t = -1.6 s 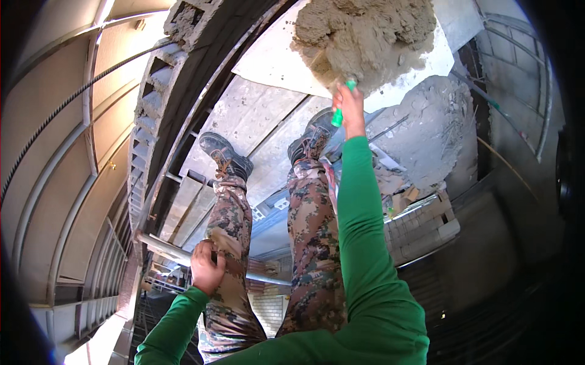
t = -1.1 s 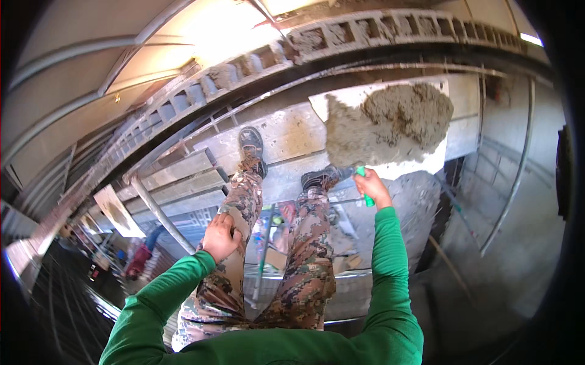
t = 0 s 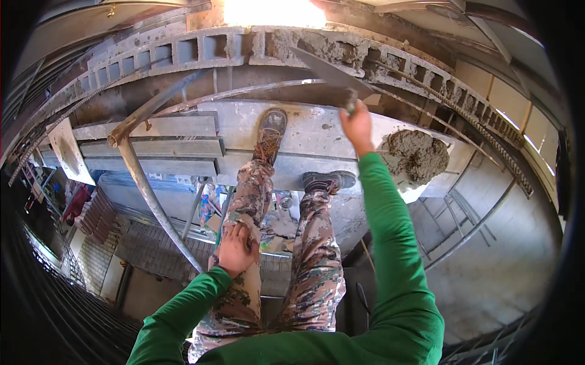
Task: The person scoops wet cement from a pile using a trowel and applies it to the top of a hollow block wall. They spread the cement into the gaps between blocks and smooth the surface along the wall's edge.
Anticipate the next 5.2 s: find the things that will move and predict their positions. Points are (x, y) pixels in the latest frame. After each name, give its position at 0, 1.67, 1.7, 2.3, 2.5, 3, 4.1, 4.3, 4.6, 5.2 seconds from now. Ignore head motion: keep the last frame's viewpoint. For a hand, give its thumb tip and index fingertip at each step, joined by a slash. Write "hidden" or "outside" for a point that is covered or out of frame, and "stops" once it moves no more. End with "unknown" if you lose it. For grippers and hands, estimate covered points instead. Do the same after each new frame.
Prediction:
green-handled masonry trowel: (340, 79) (349, 82) (350, 83) (339, 87) (348, 68) (344, 101) (368, 89) (356, 106) (370, 95) (391, 169)
left hand: (252, 241)/(248, 234) (251, 240)/(248, 230) (251, 240)/(248, 230) (254, 239)/(251, 233) (256, 237)/(253, 232) (259, 237)/(255, 228) (263, 234)/(258, 228) (263, 233)/(259, 226) (262, 232)/(259, 226) (267, 230)/(266, 222)
right hand: (338, 107)/(349, 100) (349, 97)/(348, 106) (349, 96)/(347, 105) (344, 102)/(346, 111) (347, 77)/(339, 84) (334, 117)/(332, 126) (353, 106)/(355, 108) (326, 107)/(324, 111) (348, 100)/(349, 104) (378, 179)/(375, 180)

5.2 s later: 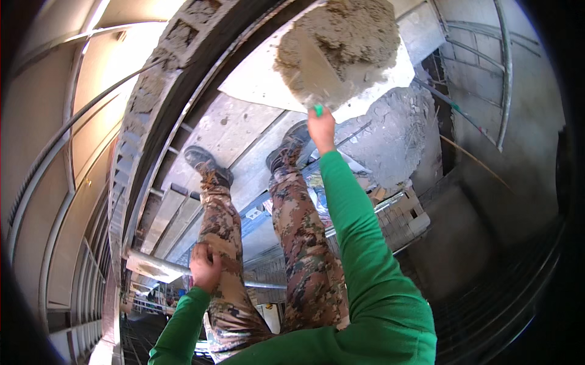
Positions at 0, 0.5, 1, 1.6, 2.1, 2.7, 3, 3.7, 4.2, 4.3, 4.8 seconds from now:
green-handled masonry trowel: (320, 84) (421, 46) (399, 94) (338, 142) (357, 87) (336, 120) (356, 77) (314, 127) (150, 139) (132, 145) (149, 93)
left hand: (214, 253)/(209, 247) (193, 249)/(189, 242) (206, 248)/(202, 244) (207, 245)/(203, 240) (205, 246)/(200, 242) (206, 251)/(201, 248) (207, 252)/(202, 250) (213, 259)/(205, 253) (209, 262)/(204, 259) (207, 264)/(201, 261) (203, 266)/(198, 263)
right hand: (313, 110)/(317, 111) (406, 62)/(412, 67) (391, 113)/(395, 114) (324, 154)/(324, 154) (348, 87)/(349, 92) (325, 124)/(324, 128) (348, 74)/(349, 80) (320, 145)/(327, 147) (163, 137)/(166, 127) (142, 142)/(145, 133) (168, 97)/(166, 85)

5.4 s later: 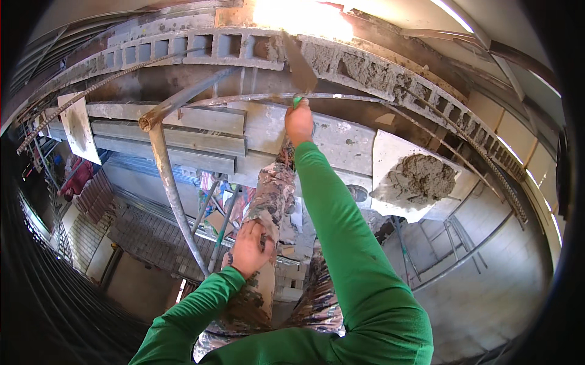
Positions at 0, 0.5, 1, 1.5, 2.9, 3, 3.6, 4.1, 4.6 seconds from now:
green-handled masonry trowel: (302, 75) (297, 86) (347, 127) (415, 216) (413, 218) (401, 193) (415, 168) (425, 161) (436, 186)
left hand: (268, 239)/(263, 232) (271, 240)/(267, 234) (282, 234)/(280, 231) (305, 230)/(309, 225) (309, 238)/(311, 236) (306, 239)/(308, 236) (305, 238)/(306, 235) stops
right hand: (291, 106)/(301, 104) (289, 109)/(293, 111) (337, 156)/(339, 154) (403, 214)/(398, 216) (396, 220)/(395, 220) (389, 202)/(386, 201) (414, 166)/(410, 166) (413, 167)/(412, 168) (430, 186)/(427, 184)

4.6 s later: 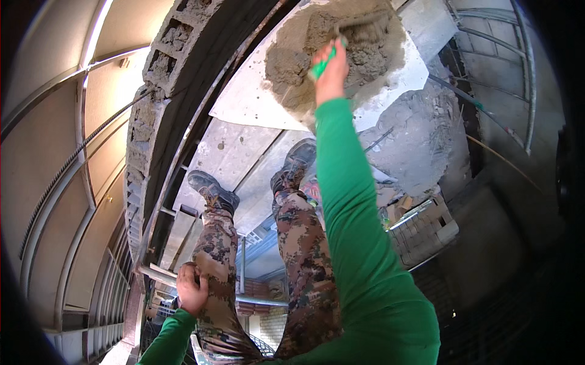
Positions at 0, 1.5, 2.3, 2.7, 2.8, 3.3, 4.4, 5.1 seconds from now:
green-handled masonry trowel: (346, 29) (264, 133) (353, 117) (338, 120) (369, 114) (382, 135) (347, 114) (350, 91)
right hand: (339, 40)/(333, 45) (275, 161)/(279, 161) (357, 127)/(349, 131) (353, 137)/(357, 147) (370, 135)/(372, 143) (374, 157)/(377, 160) (336, 110)/(337, 116) (340, 89)/(340, 97)

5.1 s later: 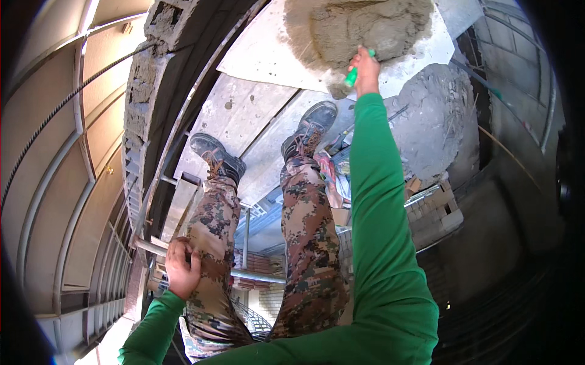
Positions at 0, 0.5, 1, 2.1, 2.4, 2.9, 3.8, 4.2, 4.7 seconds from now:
green-handled masonry trowel: (371, 52) (367, 89) (191, 131) (306, 88) (290, 117) (357, 40) (210, 141) (128, 176) (142, 133)
left hand: (194, 253)/(188, 251) (205, 259)/(198, 255) (212, 267)/(206, 263) (195, 254)/(189, 249) (189, 253)/(184, 249) (195, 252)/(190, 252) (228, 263)/(222, 255) (173, 256)/(164, 256) (161, 237)/(162, 239)
right hand: (360, 49)/(359, 57) (359, 95)/(362, 104) (207, 146)/(216, 133) (286, 124)/(285, 134) (273, 117)/(268, 126) (347, 35)/(346, 43) (235, 164)/(244, 165) (138, 184)/(142, 175) (161, 153)/(163, 143)

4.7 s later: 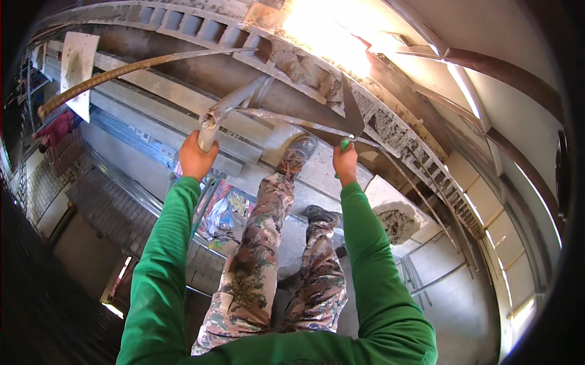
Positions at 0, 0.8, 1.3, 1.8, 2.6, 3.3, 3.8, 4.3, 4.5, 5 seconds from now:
green-handled masonry trowel: (353, 119) (338, 109) (333, 106) (303, 72) (316, 91) (315, 114) (329, 93) (343, 89) (336, 107) (321, 101)
right hand: (335, 144)/(343, 144) (313, 121)/(320, 125) (301, 115)/(308, 119) (293, 101)/(299, 102) (302, 102)/(298, 112) (317, 125)/(317, 133) (326, 98)/(314, 103) (344, 93)/(337, 94) (332, 117)/(318, 124) (319, 120)/(318, 128)

